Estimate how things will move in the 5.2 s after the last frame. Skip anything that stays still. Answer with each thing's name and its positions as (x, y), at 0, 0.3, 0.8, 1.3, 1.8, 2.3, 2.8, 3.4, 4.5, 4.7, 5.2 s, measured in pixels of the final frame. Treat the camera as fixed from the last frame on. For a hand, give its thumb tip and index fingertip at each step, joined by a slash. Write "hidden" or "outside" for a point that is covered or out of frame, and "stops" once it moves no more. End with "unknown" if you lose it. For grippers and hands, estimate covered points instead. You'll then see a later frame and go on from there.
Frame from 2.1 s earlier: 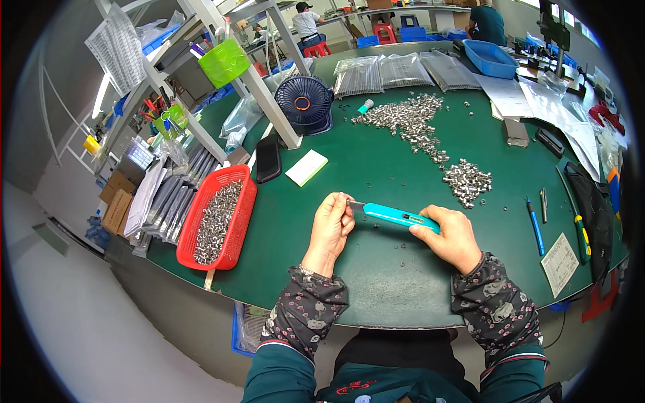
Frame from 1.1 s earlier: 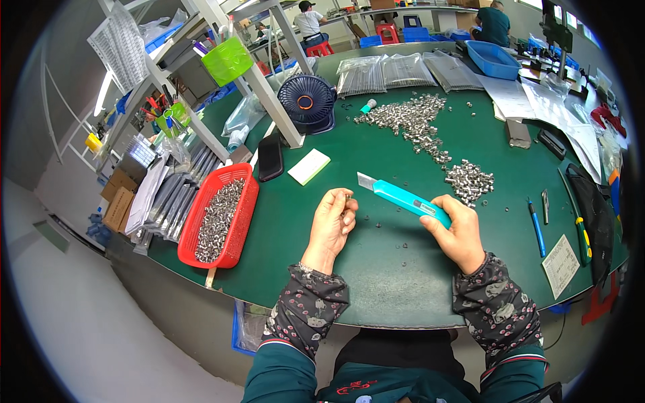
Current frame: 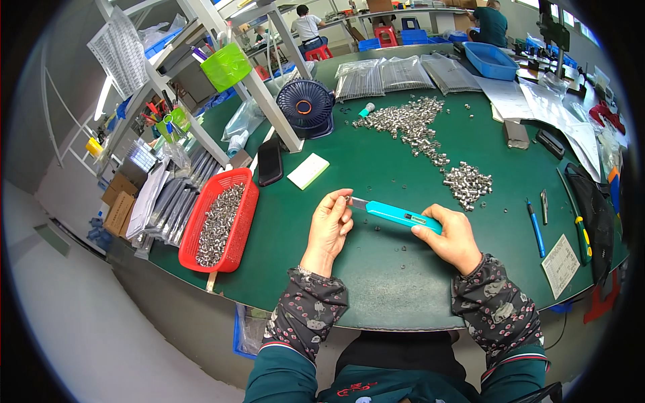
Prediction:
teal utility knife: (398, 216) (397, 216) (399, 220) (406, 198) (408, 196) (407, 195) (404, 207) (397, 216) (396, 217) (403, 206) (400, 208)
left hand: (341, 197)/(348, 194) (341, 197)/(348, 195) (345, 198)/(350, 199) (333, 196)/(342, 202) (198, 193)/(201, 195) (336, 181)/(346, 191) (339, 195)/(348, 189) (337, 194)/(347, 197) stops
right hand: (415, 231)/(424, 221) (413, 232)/(423, 223) (415, 235)/(424, 226) (425, 218)/(438, 205) (426, 215)/(439, 203) (425, 214)/(437, 203) (420, 224)/(432, 214) (414, 232)/(425, 220) (413, 231)/(425, 220) (418, 225)/(431, 216) (416, 230)/(428, 219)

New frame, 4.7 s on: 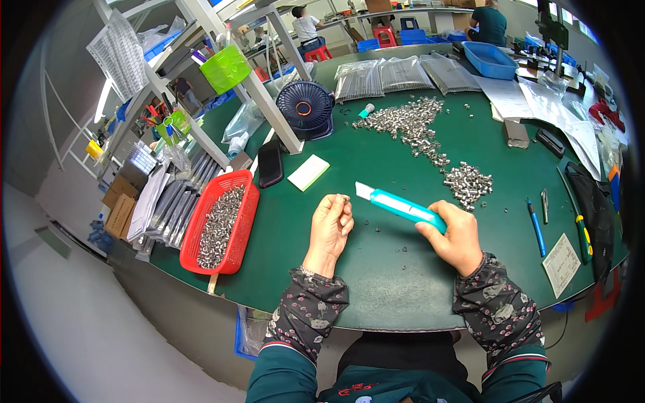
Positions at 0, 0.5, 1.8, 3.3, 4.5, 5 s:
teal utility knife: (403, 208) (400, 210) (407, 202) (397, 219) (396, 215) (396, 214)

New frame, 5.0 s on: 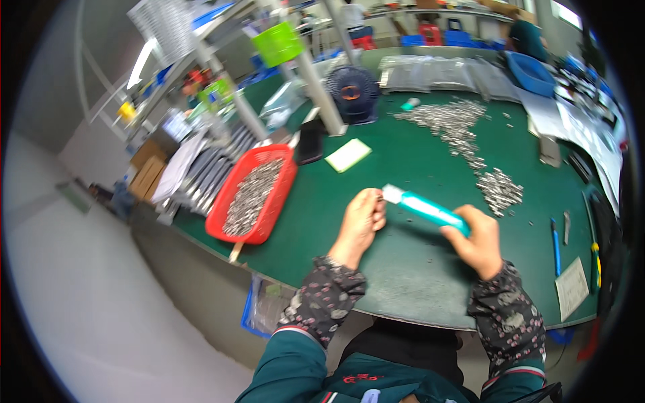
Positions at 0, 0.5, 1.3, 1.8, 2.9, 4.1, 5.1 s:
teal utility knife: (428, 210) (439, 200) (447, 205) (489, 221) (489, 244) stops
left hand: (372, 189)/(380, 195) (252, 180)/(244, 173) (265, 176)/(259, 161) (274, 250)/(265, 228) (323, 267)/(315, 252) (312, 283)/(307, 270) (385, 269)/(389, 252)
right hand: (446, 228)/(457, 219) (455, 219)/(467, 212) (464, 225)/(475, 218) (490, 240)/(504, 226) unknown

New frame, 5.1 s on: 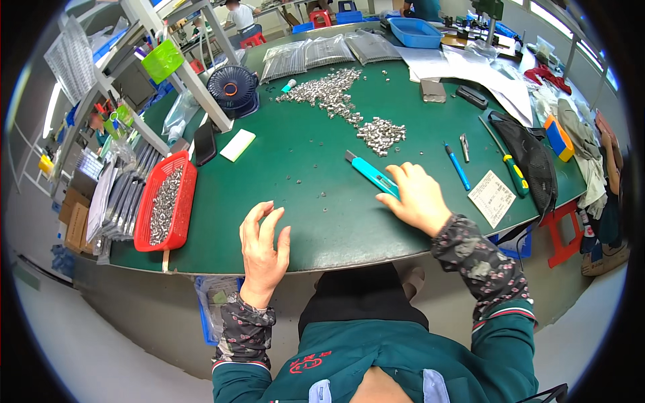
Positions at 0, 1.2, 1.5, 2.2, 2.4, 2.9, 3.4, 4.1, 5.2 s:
teal utility knife: (377, 177) (449, 122) (449, 123) (394, 96) (379, 127) (363, 152) (357, 169) stops
small metal part: hidden hidden hidden (307, 148) (311, 156) (309, 155) (316, 156) (319, 160) (319, 162)
left hand: (283, 229)/(278, 211) (377, 146)/(357, 130) (392, 154)/(392, 145) (304, 147)/(306, 141) (307, 156)/(309, 153) (304, 156)/(307, 151) (310, 154)/(315, 153) (314, 155)/(320, 157) (313, 155)/(319, 160)
right hand: (382, 198)/(392, 172) (448, 148)/(452, 146) (450, 150)/(451, 148) (401, 123)/(398, 120) (392, 146)/(382, 150) (375, 166)/(380, 160) (370, 181)/(378, 179) stops

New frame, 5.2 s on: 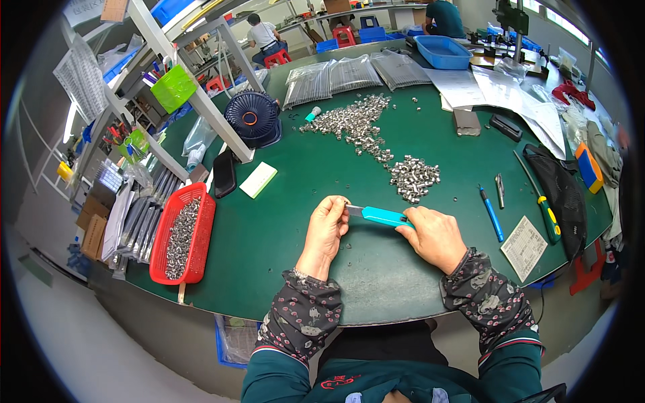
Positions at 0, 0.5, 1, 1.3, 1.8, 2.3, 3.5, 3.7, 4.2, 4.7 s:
teal utility knife: (388, 217) (387, 217) (387, 218) (388, 218) (387, 222) (389, 222) (401, 205) (397, 212) stops
small metal part: (346, 205) (344, 205) (344, 206) (343, 207) (344, 211) (347, 218) (344, 201) (343, 200) (349, 205) (349, 204)
left hand: (339, 198)/(345, 203) (338, 195)/(344, 205) (336, 196)/(343, 209) (338, 195)/(343, 210) (338, 195)/(343, 212) (347, 207)/(342, 222) (338, 197)/(346, 209) (337, 198)/(342, 197) (344, 202)/(348, 201) (343, 202)/(350, 202)
right hand: (398, 231)/(412, 223) (399, 231)/(412, 222) (399, 232)/(412, 223) (400, 232)/(411, 222) (400, 234)/(411, 226) (404, 232)/(414, 219) (418, 217)/(427, 201) (410, 223)/(421, 211) (406, 226)/(419, 221) (409, 222)/(421, 210)

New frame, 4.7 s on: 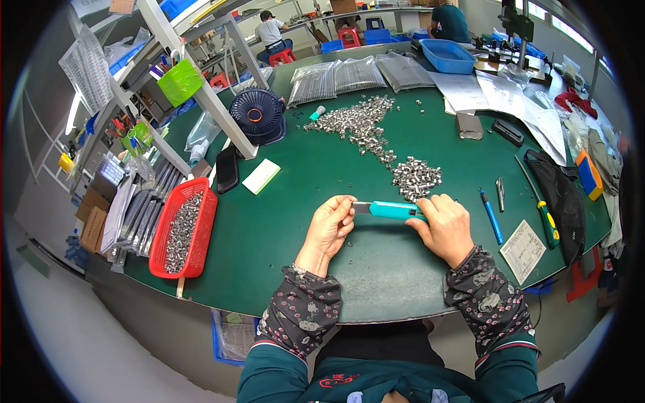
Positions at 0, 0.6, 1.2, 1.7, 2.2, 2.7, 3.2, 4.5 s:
teal utility knife: (396, 211) (402, 214) (395, 212) (395, 212) (396, 210) (394, 212) (392, 215) (425, 173)
small metal part: (352, 203) (340, 195) (347, 197) (352, 201) (348, 197) (345, 198) (346, 201) hidden
left hand: (346, 200)/(353, 201) (334, 193)/(341, 192) (343, 199)/(347, 191) (348, 201)/(355, 196) (339, 195)/(346, 195) (339, 195)/(345, 194) (339, 195)/(345, 201) (410, 203)/(407, 198)
right hand: (410, 223)/(422, 211) (419, 228)/(419, 210) (411, 224)/(417, 213) (413, 223)/(419, 209) (413, 224)/(420, 205) (411, 226)/(418, 209) (410, 228)/(417, 211) (439, 192)/(449, 176)

